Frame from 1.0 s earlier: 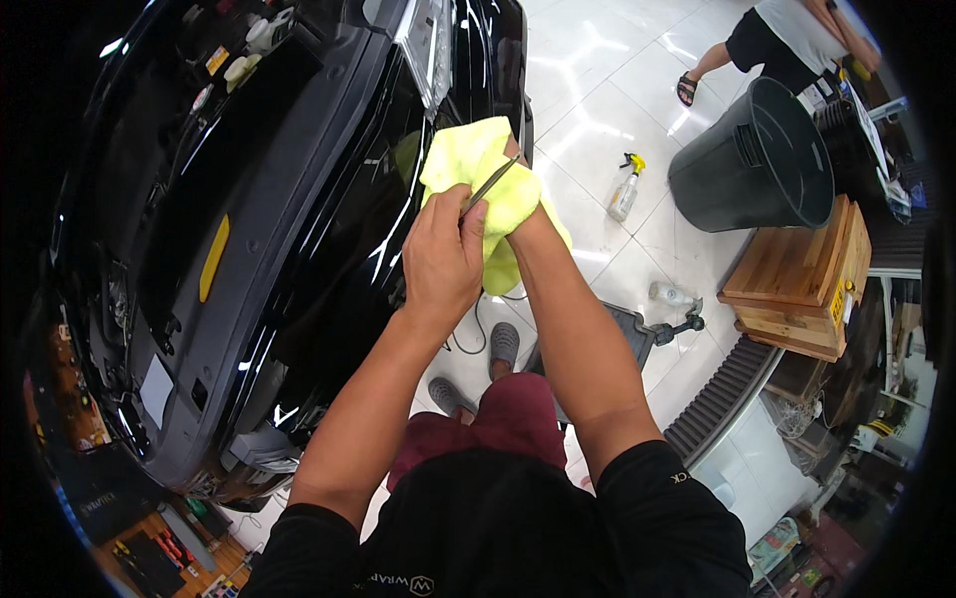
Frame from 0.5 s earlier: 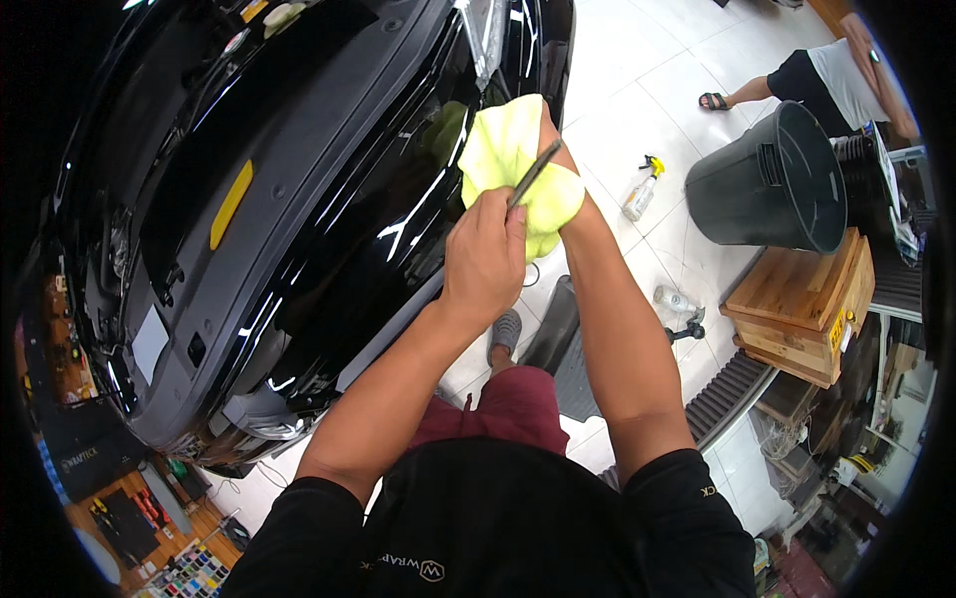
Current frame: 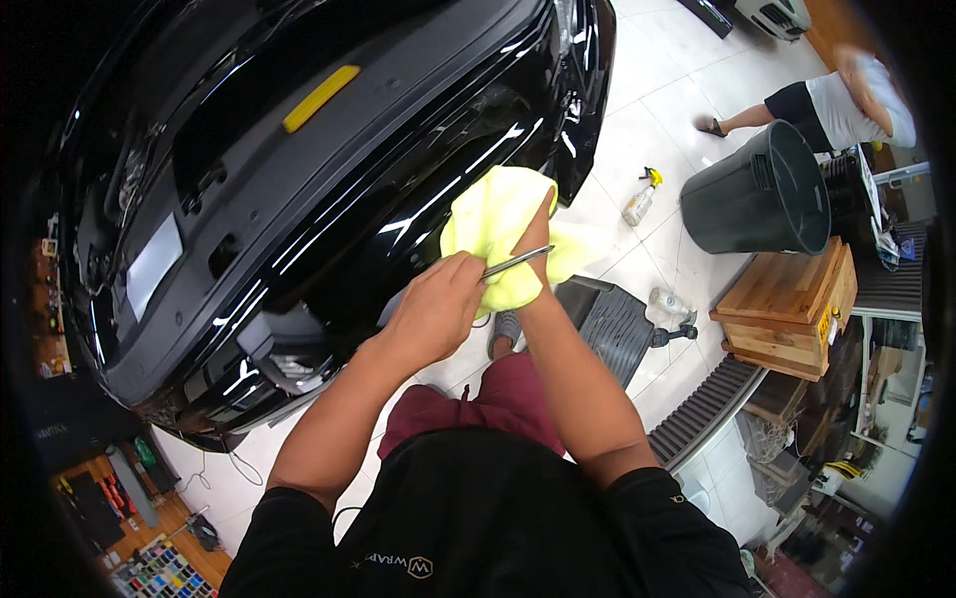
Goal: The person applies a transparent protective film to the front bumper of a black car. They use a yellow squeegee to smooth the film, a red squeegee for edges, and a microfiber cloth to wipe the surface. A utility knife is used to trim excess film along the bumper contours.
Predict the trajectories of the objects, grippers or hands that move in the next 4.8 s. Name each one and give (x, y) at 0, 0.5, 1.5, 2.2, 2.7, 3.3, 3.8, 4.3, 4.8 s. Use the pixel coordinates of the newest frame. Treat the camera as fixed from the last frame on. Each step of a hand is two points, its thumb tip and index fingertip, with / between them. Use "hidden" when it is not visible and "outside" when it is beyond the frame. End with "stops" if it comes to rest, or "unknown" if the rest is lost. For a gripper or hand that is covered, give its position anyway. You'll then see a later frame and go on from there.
yellow microfiber cloth: (500, 224) (386, 323) (278, 374) (198, 341) stops
slim metal utility knife: (514, 262) (376, 384) (87, 331) (447, 313) (575, 302) (599, 260) (612, 253) (618, 261) (674, 121)
red squeegee with blue edge: hidden hidden (408, 396) (627, 292) (626, 289) (626, 289) (626, 289) (620, 280) (657, 144)
left hand: (482, 288)/(473, 281) (353, 406)/(347, 401) (119, 336)/(134, 307) (128, 422)/(118, 377) (583, 319)/(585, 309) (499, 218)/(487, 194) (537, 174)/(544, 147) (534, 121)/(548, 92) (632, 127)/(619, 91)
right hand: (551, 188)/(492, 186) (397, 279)/(363, 280) (404, 368)/(407, 334) (615, 293)/(602, 275) (600, 303)/(584, 296) (607, 262)/(605, 257) (617, 261)/(613, 255) (621, 273)/(623, 262) (657, 138)/(645, 127)

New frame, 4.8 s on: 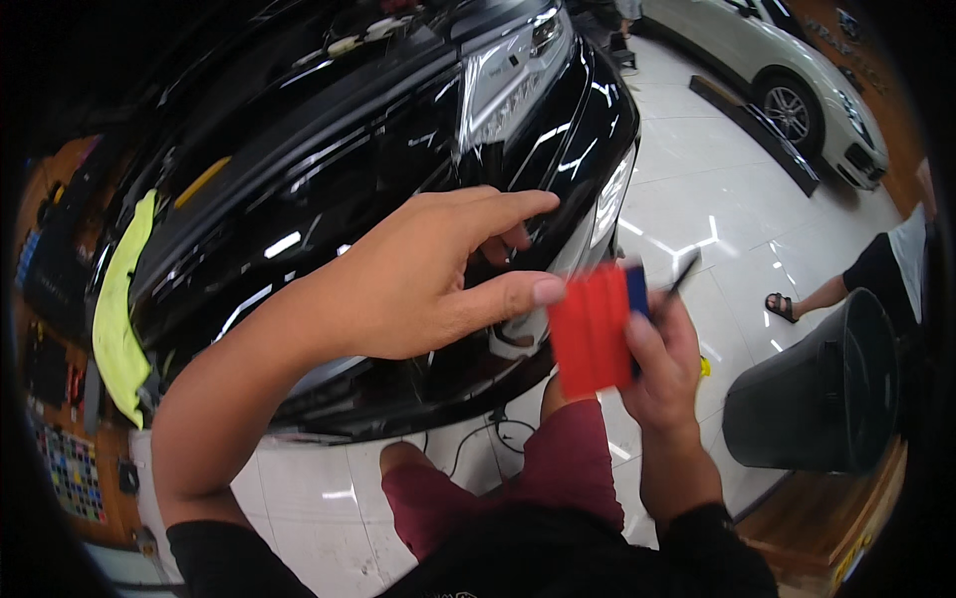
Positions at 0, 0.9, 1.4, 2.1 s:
slim metal utility knife: (677, 284) (532, 580) (499, 382) (474, 270)
red squeegee with blue edge: (597, 329) (161, 253) (117, 253) hidden
left hand: (535, 287)/(543, 214) (164, 235)/(177, 230) (469, 146)/(526, 140) (476, 156)/(513, 148)
right hand: (633, 316)/(621, 293) outside/(524, 576) (473, 420)/(501, 382) (455, 323)/(481, 285)

